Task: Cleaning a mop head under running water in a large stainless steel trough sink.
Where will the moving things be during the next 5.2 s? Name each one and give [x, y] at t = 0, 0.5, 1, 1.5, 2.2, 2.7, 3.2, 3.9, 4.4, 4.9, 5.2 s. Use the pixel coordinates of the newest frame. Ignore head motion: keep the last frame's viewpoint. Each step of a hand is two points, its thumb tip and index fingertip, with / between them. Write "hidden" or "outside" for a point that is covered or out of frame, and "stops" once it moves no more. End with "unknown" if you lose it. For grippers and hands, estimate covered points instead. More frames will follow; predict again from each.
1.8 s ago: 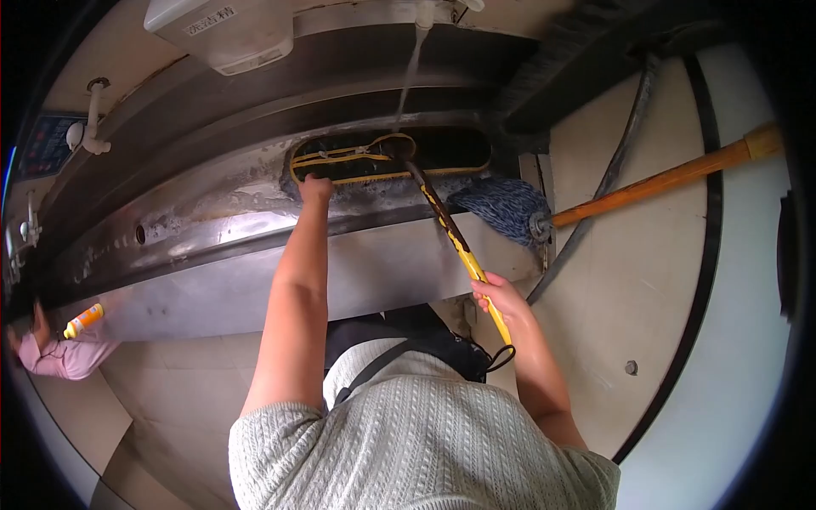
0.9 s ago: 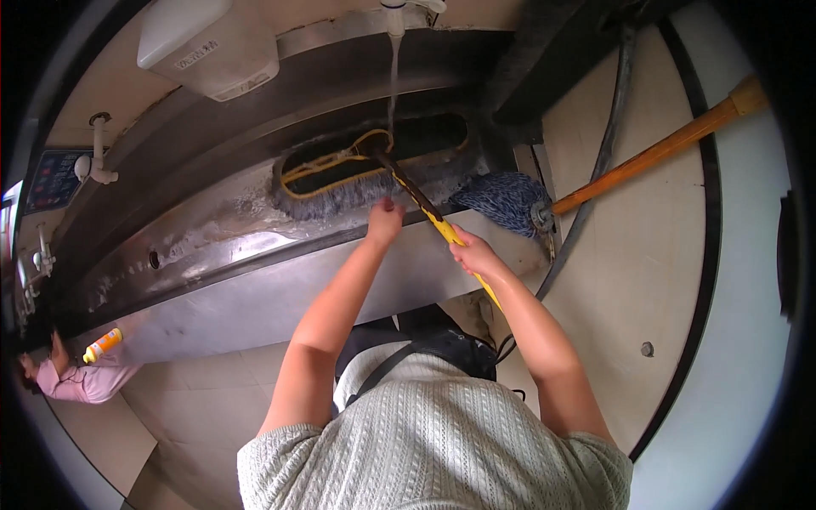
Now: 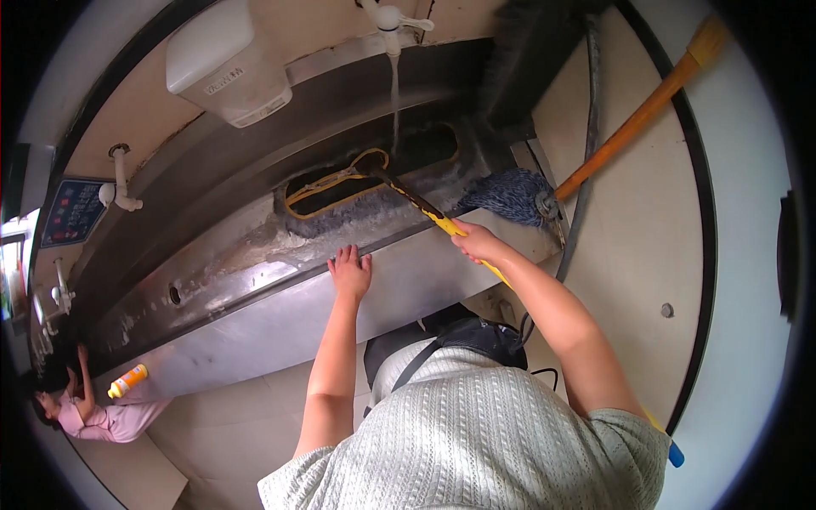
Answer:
flat mop with yellow handle: [390, 180] [389, 187] [402, 209] [432, 179] [484, 147] [491, 154] [483, 159] [478, 157] stops
left hand: [369, 255]/[354, 245] [367, 257]/[352, 248] [296, 232]/[279, 240] [312, 183]/[307, 184] [394, 72]/[376, 65] [401, 71]/[384, 66] [403, 85]/[380, 78] [406, 55]/[389, 57] [401, 57]/[383, 54] [401, 61]/[373, 52] [391, 61]/[366, 55]
right hand: [456, 241]/[453, 220] [451, 249]/[451, 228] [490, 296]/[488, 274] [515, 278]/[511, 260] [556, 276]/[547, 260] [549, 282]/[541, 264] [521, 292]/[520, 272] [492, 282]/[495, 266] stops

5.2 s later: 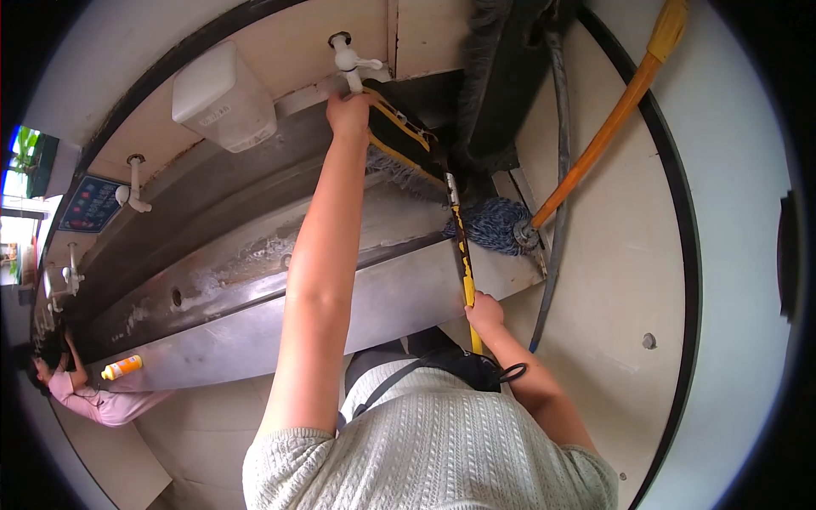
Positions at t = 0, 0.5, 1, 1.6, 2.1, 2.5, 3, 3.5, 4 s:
flat mop with yellow handle: [450, 182] [417, 177] [421, 171] [421, 173] [420, 179] [424, 179] [422, 176] [411, 168] [413, 173]
left hand: [368, 96]/[349, 90] [359, 94]/[352, 93] [349, 96]/[348, 83] [349, 123]/[341, 120] [356, 87]/[356, 81] [368, 122]/[362, 111] [370, 109]/[368, 96] [369, 108]/[372, 110] [353, 91]/[360, 87]
right hand: [468, 307]/[477, 296] [389, 129]/[396, 112] [362, 102]/[383, 89] [360, 98]/[380, 95] [358, 96]/[377, 93] [367, 95]/[381, 90] [368, 90]/[391, 89] [362, 92]/[380, 86] [363, 95]/[381, 90]

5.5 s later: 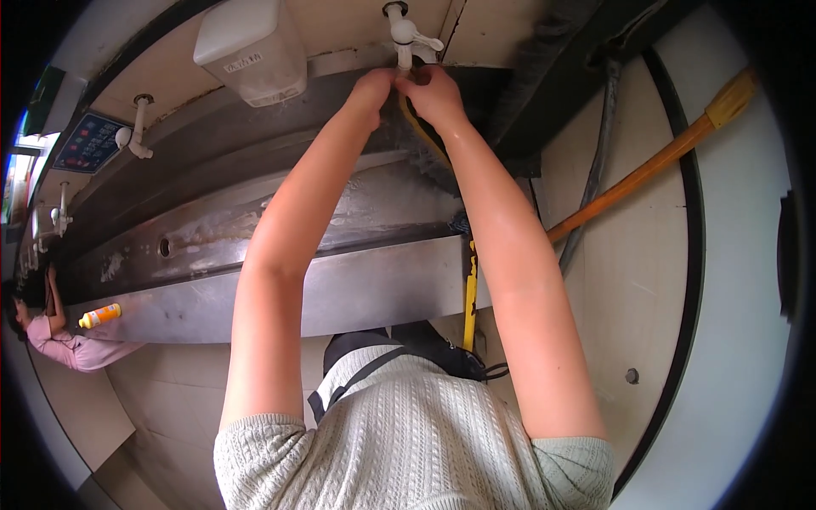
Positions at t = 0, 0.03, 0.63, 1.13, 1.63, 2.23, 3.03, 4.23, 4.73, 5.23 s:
flat mop with yellow handle: [444, 172] [444, 172] [447, 184] [422, 193] [404, 204] [372, 213] [393, 249] [377, 237] [440, 180] [462, 203]
left hand: [398, 66]/[395, 73] [396, 65]/[394, 74] [337, 108]/[336, 106] [294, 167]/[293, 165] [292, 207]/[292, 209] [370, 175]/[366, 165] [438, 166]/[432, 146] [437, 137]/[434, 123] [500, 94]/[505, 68] [428, 107]/[430, 84]
right hand: [399, 80]/[421, 72] [397, 81]/[420, 72] [462, 216]/[469, 209] [456, 274]/[461, 279] [444, 285]/[450, 283] [414, 278]/[421, 274] [415, 289]/[423, 285] [407, 302]/[414, 294] [480, 290]/[488, 279] [487, 291]/[501, 279]

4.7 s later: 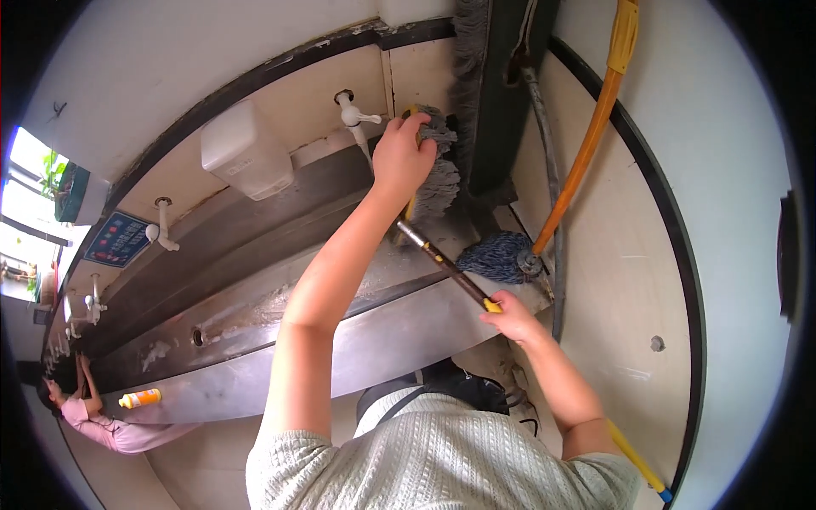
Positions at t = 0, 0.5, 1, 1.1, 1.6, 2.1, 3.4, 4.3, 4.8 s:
flat mop with yellow handle: [408, 229] [436, 244] [419, 245] [423, 243] [426, 237] [429, 237] [418, 230] stops
left hand: [427, 141]/[424, 117] [380, 172]/[376, 152] [352, 163]/[349, 146] [363, 158]/[360, 143] [363, 153]/[360, 139] [361, 156]/[363, 133] [358, 154]/[349, 133] [352, 155]/[343, 141] [353, 154]/[346, 140]
right hand: [479, 317]/[486, 306] [488, 317]/[500, 303] [458, 324]/[468, 310] [461, 325]/[469, 311] [478, 307]/[481, 294] [473, 300]/[477, 283] [383, 173]/[383, 175] [364, 125]/[362, 110] [364, 122]/[359, 113]

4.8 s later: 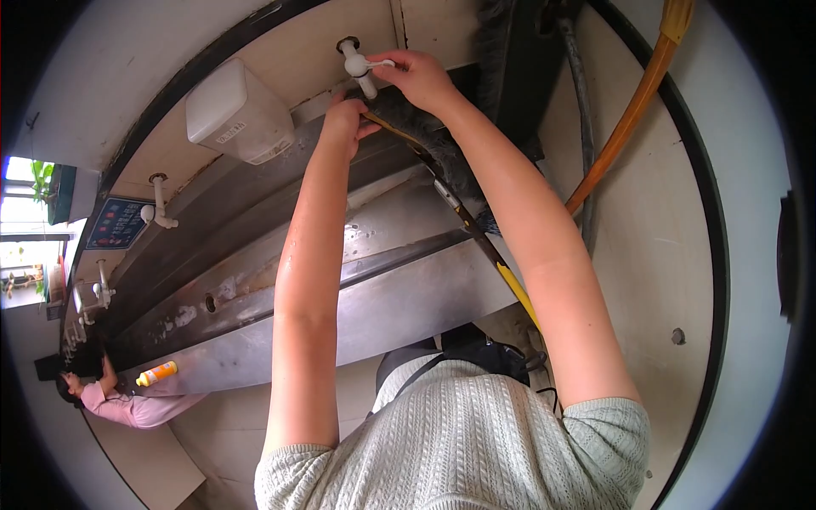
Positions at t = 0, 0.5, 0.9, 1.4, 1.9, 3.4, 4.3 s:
flat mop with yellow handle: [442, 189] [443, 190] [441, 189] [439, 188] [431, 166] [443, 195] [431, 199]
left hand: [364, 105]/[355, 90] [364, 104]/[352, 89] [363, 108]/[349, 91] [360, 108]/[345, 92] [361, 104]/[358, 92] [330, 113]/[331, 112] [308, 96]/[311, 96]
right hand: [375, 70]/[370, 59] [383, 88]/[378, 80] [383, 104]/[378, 95] [449, 177]/[447, 164] [430, 190]/[429, 178] [537, 330]/[550, 326] [544, 333]/[551, 326]

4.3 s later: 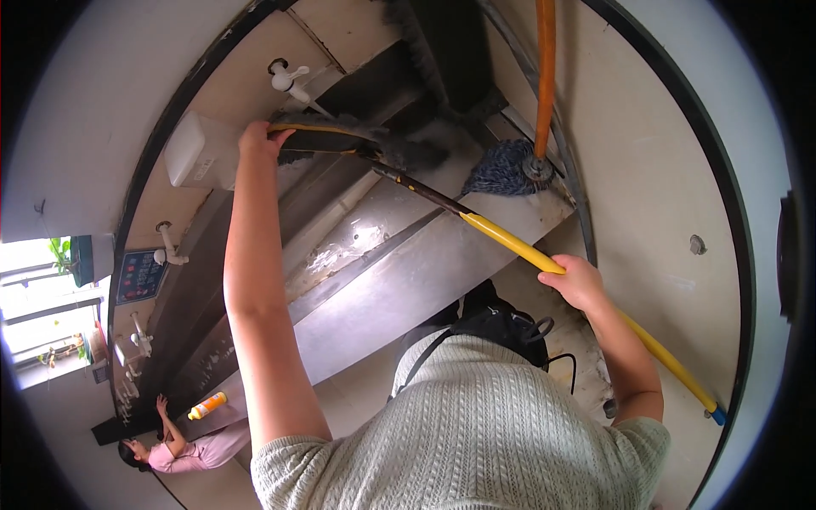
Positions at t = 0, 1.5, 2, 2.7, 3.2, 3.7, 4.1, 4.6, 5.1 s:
left hand: [265, 119]/[269, 118] [283, 109]/[288, 109] [293, 105]/[299, 104] [303, 100]/[304, 100] [305, 99]/[305, 100] [309, 99]/[305, 99] stops
right hand: [542, 276]/[551, 267] [534, 296]/[540, 292] [537, 298]/[542, 295] [538, 301]/[541, 298] [538, 303]/[541, 302] stops

